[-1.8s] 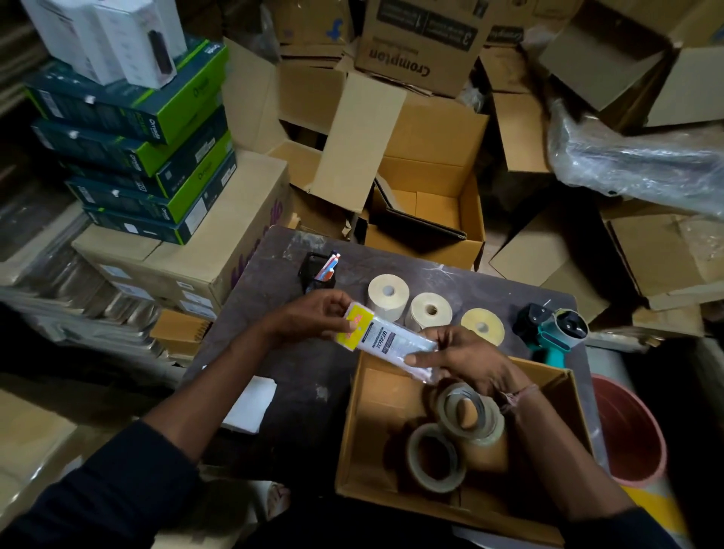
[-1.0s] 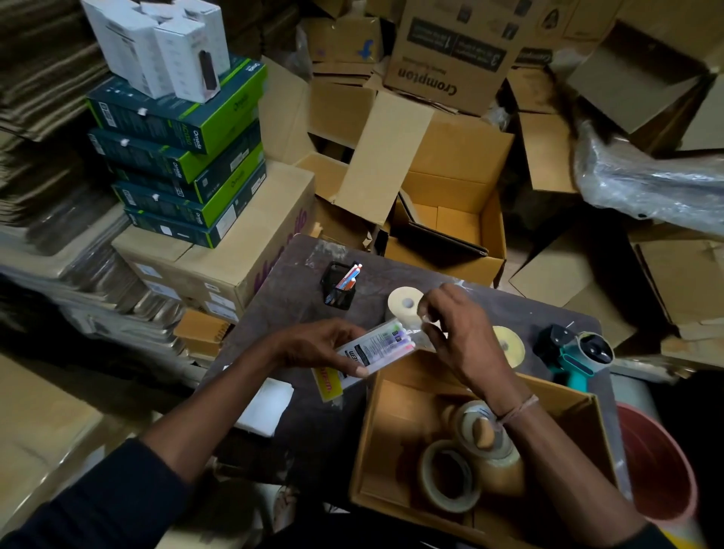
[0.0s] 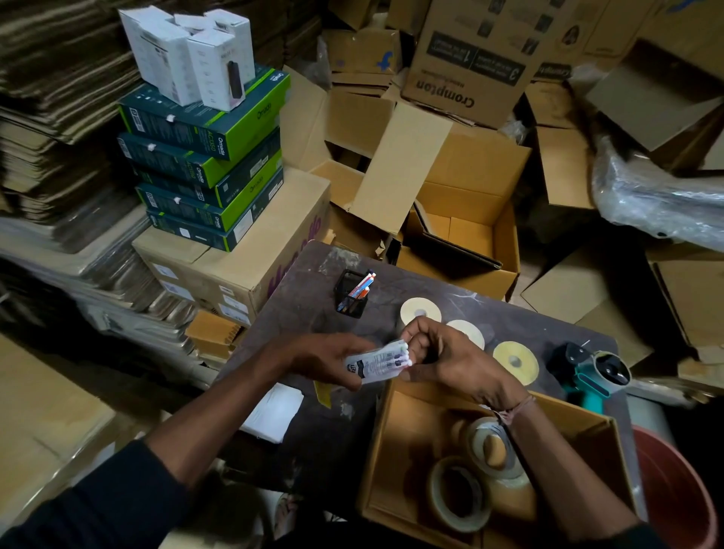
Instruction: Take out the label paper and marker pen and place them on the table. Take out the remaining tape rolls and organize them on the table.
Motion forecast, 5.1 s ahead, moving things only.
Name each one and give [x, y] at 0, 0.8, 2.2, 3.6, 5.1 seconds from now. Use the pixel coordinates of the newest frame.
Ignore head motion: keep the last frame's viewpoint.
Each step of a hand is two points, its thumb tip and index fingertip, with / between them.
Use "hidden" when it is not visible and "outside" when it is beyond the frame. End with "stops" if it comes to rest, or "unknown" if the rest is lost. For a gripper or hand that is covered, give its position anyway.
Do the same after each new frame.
clear pen packet with yellow header: [368, 366] [346, 365] [286, 338] [319, 320] outside
bunch of colored marker pens: [381, 361] [369, 354] [360, 295] [360, 285] [360, 285]
left hand: [361, 382]/[374, 367] [355, 370]/[359, 368] [291, 340]/[287, 342] [320, 321]/[319, 325] [589, 415]/[590, 411]
right hand: [403, 376]/[401, 347] [375, 354]/[373, 340] [370, 288]/[371, 284] [345, 299]/[349, 298] outside

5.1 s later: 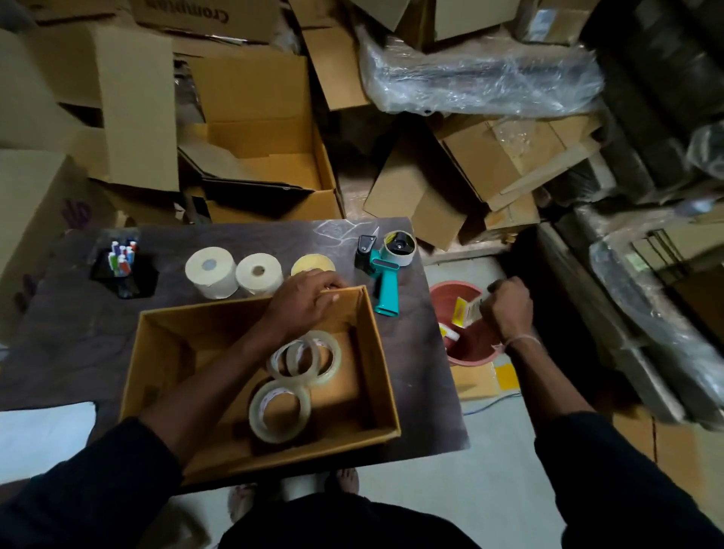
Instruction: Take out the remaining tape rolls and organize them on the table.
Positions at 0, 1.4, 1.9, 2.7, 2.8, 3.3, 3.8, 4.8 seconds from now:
clear pen packet with yellow header: [471, 310] [451, 322] stops
clear tape roll: [279, 411] [280, 410] [285, 410] [261, 394] [262, 392] [207, 361] [33, 309] [51, 355]
clear tape roll: [293, 359] [308, 355] [326, 375] [317, 368] [315, 368] [294, 319] [159, 261] [114, 334]
clear tape roll: [316, 357] [316, 357] [326, 360] [318, 362] [316, 364] [292, 341] [166, 291] [131, 350]
left hand: [334, 293]/[342, 289] [266, 398]/[254, 377] [267, 403]/[266, 385] [241, 373]/[244, 357] [240, 373]/[241, 358] [171, 356]/[174, 350] outside [25, 362]/[12, 373]
right hand: [493, 303]/[492, 297] [304, 352]/[328, 349] [330, 349]/[337, 348] [324, 344]/[328, 345] [320, 342]/[323, 344] [283, 311]/[296, 295] [143, 259]/[162, 250] [110, 320]/[129, 311]

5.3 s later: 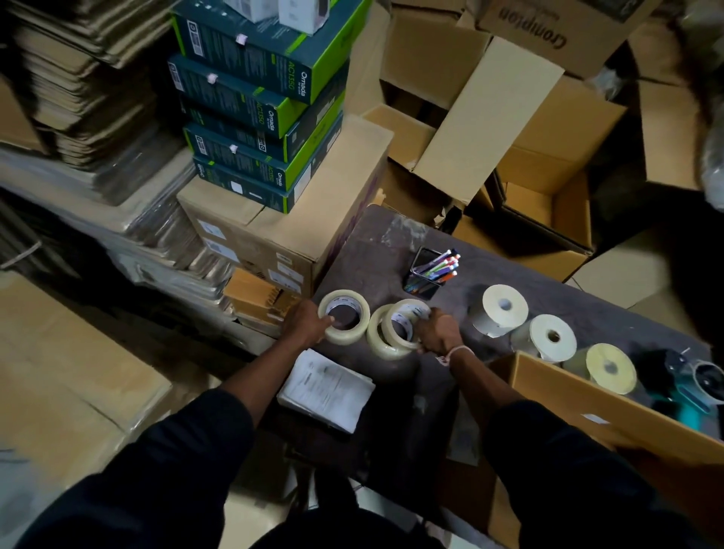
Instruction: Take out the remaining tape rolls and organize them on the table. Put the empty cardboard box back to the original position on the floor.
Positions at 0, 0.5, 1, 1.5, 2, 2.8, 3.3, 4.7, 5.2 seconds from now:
clear tape roll: [343, 316] [342, 333] [345, 344] [351, 351] [357, 356] stops
clear tape roll: [407, 324] [405, 318] [398, 298] [371, 322] [373, 322] [366, 320] stops
clear tape roll: [389, 334] [389, 327] [383, 305] stops
open brown cardboard box: [611, 464] [611, 464] [611, 464] [611, 464] [611, 464] [611, 464] [608, 499] [593, 488] [593, 488]
yellow label roll: [606, 369] [606, 369] [606, 369] [606, 369] [606, 369] [606, 369] [606, 369] [585, 340] [581, 342]
left hand: [334, 320]/[319, 331] [329, 330]/[312, 336] [337, 338]/[314, 344] [334, 336]/[324, 349] [341, 312]/[339, 314] [614, 374]/[602, 360] [622, 410]/[605, 388] [542, 345]/[545, 294] [670, 381]/[670, 332]
right hand: [411, 319]/[420, 326] [401, 317]/[417, 327] [408, 294]/[416, 297] [382, 310]/[390, 320] [414, 325]/[410, 327] [685, 389]/[677, 372] [720, 434]/[712, 460] [576, 356]/[592, 317] [698, 362]/[695, 346]

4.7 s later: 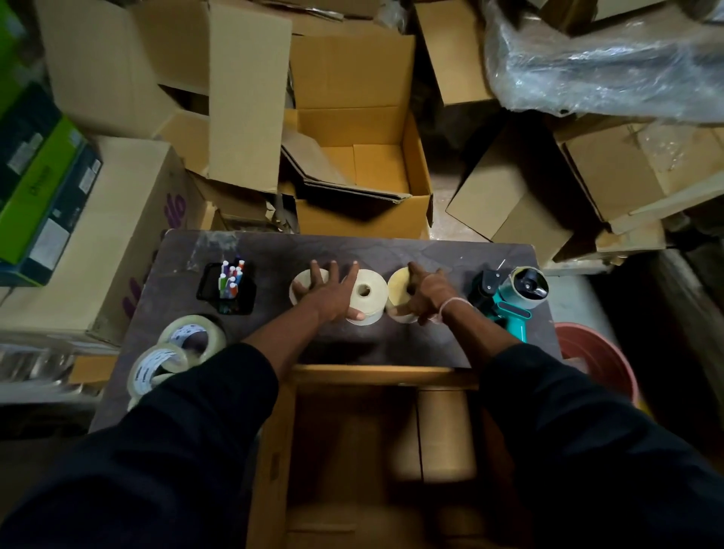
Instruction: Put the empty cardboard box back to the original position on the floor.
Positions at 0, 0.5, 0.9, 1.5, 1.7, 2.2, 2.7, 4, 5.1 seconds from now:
open brown cardboard box: [385, 464] [385, 464] [385, 464] [385, 464] [385, 464] [385, 464] [385, 464] outside outside
empty tape core: [527, 286] [515, 285] [508, 284] [489, 285] [495, 270] [554, 336] [534, 376] stops
left hand: [361, 318]/[353, 263] [473, 308]/[465, 259] [544, 311]/[505, 263] [536, 312]/[500, 262] [537, 313]/[502, 262] [589, 340]/[563, 315] [586, 362]/[563, 331] [591, 492]/[572, 452] [717, 546]/[698, 523]
right hand: [391, 317]/[406, 268] [494, 278]/[492, 263] [541, 282]/[536, 262] [544, 282]/[552, 272] [559, 265]/[570, 262] [632, 337]/[642, 357] [627, 345]/[627, 350] [715, 530]/[708, 504] outside

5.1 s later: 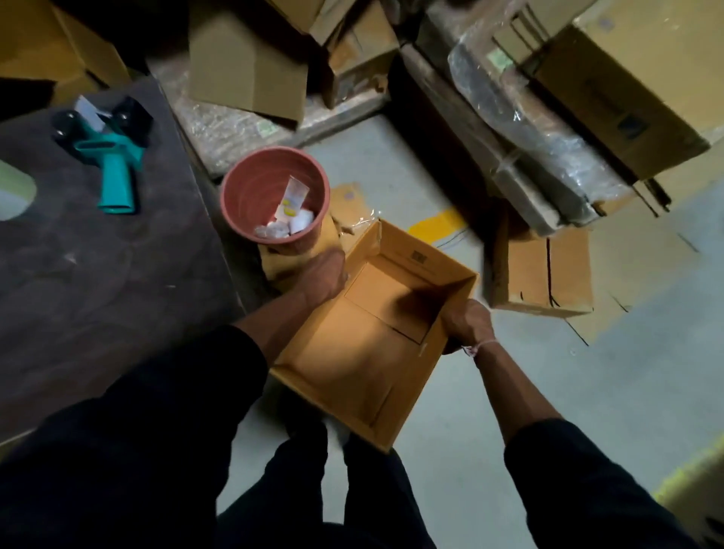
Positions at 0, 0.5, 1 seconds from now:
open brown cardboard box: [373, 334] [365, 345] [370, 309]
left hand: [347, 275]/[341, 266] [354, 303]/[353, 299] [361, 296]/[362, 286]
right hand: [451, 310]/[447, 321] [401, 341]/[398, 355] [377, 338]/[383, 337]

